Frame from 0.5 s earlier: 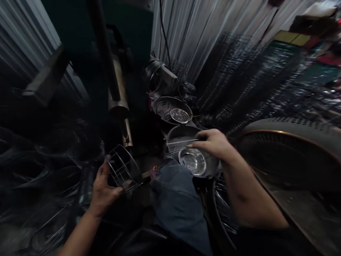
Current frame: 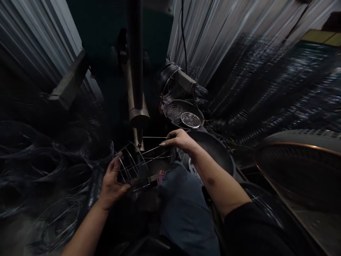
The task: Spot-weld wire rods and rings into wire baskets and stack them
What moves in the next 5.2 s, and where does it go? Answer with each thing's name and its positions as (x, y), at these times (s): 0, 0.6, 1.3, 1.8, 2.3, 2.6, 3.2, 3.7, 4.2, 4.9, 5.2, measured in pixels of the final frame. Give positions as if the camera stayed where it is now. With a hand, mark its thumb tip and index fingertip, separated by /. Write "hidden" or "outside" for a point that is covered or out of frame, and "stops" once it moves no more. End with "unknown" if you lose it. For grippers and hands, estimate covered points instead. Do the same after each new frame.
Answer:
round wire basket: (132, 166) (131, 161) (132, 157) (132, 156) (134, 156) (134, 156) (132, 157) (130, 155) (131, 153) stops
U-shaped wire handle: (157, 146) (155, 141) (155, 138) (156, 137) (155, 137) (156, 137) (156, 142) (153, 139) (153, 137) stops
left hand: (135, 176)/(119, 153) (133, 170)/(120, 147) (135, 167)/(119, 143) (136, 165)/(120, 141) (134, 165)/(121, 142) (135, 165)/(122, 142) (135, 166)/(118, 144) (134, 165)/(116, 142) (135, 162)/(118, 139) (135, 161)/(120, 140) (137, 161)/(122, 139)
right hand: (161, 145)/(166, 143) (158, 140)/(164, 138) (158, 137)/(164, 135) (158, 135)/(164, 134) (158, 135)/(164, 134) (158, 135)/(164, 135) (170, 141)/(174, 142) (158, 141)/(162, 141) (158, 137)/(162, 138) (158, 135)/(162, 134) (157, 134)/(161, 135)

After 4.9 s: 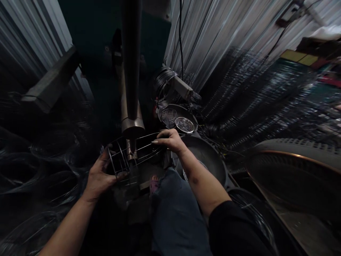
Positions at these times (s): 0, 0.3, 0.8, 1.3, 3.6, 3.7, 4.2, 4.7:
round wire basket: (123, 161) (124, 161) (104, 233) (102, 248) (123, 195) (125, 191) (125, 177) (125, 170)
U-shaped wire handle: (148, 142) (148, 143) (143, 176) (144, 188) (155, 160) (155, 157) (153, 148) (153, 143)
left hand: (127, 171)/(111, 147) (129, 171)/(113, 146) (96, 234)/(97, 216) outside/(102, 250) (127, 206)/(107, 184) (129, 203)/(107, 184) (130, 190)/(113, 170) (130, 184)/(113, 162)
right hand: (153, 143)/(157, 142) (152, 142)/(156, 142) (157, 253)/(156, 227) outside (141, 168)/(143, 165) (146, 161)/(149, 161) (144, 150)/(148, 153) (142, 143)/(147, 149)

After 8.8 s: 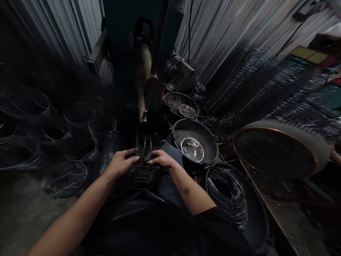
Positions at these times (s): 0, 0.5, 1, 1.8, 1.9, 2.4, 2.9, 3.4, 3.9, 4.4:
round wire basket: (140, 173) (140, 169) (140, 154) (142, 166) (140, 174) (143, 170) (142, 167) (142, 167) (143, 170) (145, 171)
U-shaped wire handle: (147, 146) (145, 147) (153, 143) (144, 122) (144, 119) (144, 115) (145, 113) stops
left hand: (140, 158)/(139, 152) (152, 137)/(146, 140) (148, 153)/(149, 148) (133, 127)/(138, 120) (134, 123)/(139, 118) (138, 116)/(140, 117) (139, 113)/(140, 115) stops
right hand: (147, 162)/(148, 159) (142, 163)/(143, 164) (162, 145)/(161, 134) (152, 124)/(145, 121) (152, 121)/(146, 120) (152, 117)/(150, 118) (153, 115)/(151, 117) (152, 114)/(150, 116) stops

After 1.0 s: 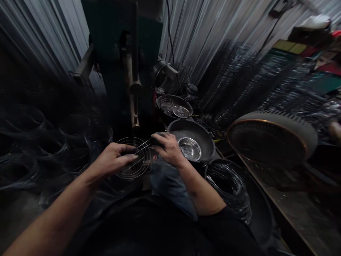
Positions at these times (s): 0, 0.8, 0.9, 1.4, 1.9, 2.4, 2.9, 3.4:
round wire basket: (132, 158) (135, 170) (134, 178) (137, 174) (136, 172) (136, 172) (137, 174) (139, 175)
U-shaped wire handle: (144, 146) (134, 127) (135, 124) (136, 120) (136, 118) stops
left hand: (139, 156)/(140, 152) (123, 133)/(129, 125) (125, 129)/(130, 124) (130, 122)/(132, 123) (131, 119)/(132, 121) stops
right hand: (153, 147)/(151, 137) (141, 128)/(135, 126) (143, 126)/(137, 125) (144, 121)/(142, 123) (145, 119)/(144, 122) (144, 119)/(142, 120) stops

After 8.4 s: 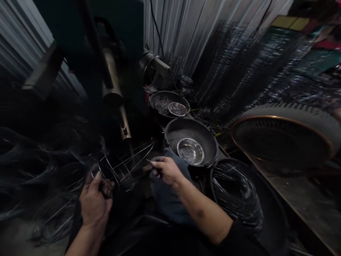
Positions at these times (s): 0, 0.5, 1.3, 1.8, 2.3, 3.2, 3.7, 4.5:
round wire basket: (113, 173) (115, 173) (119, 173) (110, 161) (106, 156) (103, 154) (101, 152) (99, 151)
U-shaped wire handle: (142, 151) (142, 151) (143, 150) (135, 137) (134, 134) (133, 129) stops
short wire rod: (149, 161) (131, 157) (136, 158) (127, 142) (124, 138) (124, 133) stops
right hand: (153, 162)/(154, 163) (132, 156)/(134, 157) (137, 158)/(139, 161) (128, 146)/(131, 147) (125, 140)/(129, 143) (124, 134)/(128, 136) (124, 133)/(128, 135) (134, 130)/(134, 128)

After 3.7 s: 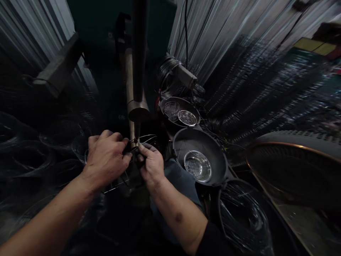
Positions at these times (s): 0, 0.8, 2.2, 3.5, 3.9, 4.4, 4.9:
round wire basket: (109, 164) (108, 163) (105, 157) (106, 235) (134, 221) (131, 215) (131, 221)
U-shaped wire handle: (147, 139) (146, 141) (141, 136) (136, 178) (159, 189) (150, 186) (148, 188)
left hand: (130, 150)/(128, 148) (133, 149)/(128, 150) (128, 142)/(126, 141) (140, 238)/(136, 208) (135, 227)/(136, 209) (131, 223)/(129, 200) (131, 218)/(126, 202)
right hand: (138, 144)/(142, 146) (148, 141)/(149, 139) (144, 136)/(146, 134) (147, 218)/(148, 209) (177, 177)/(176, 173) unknown

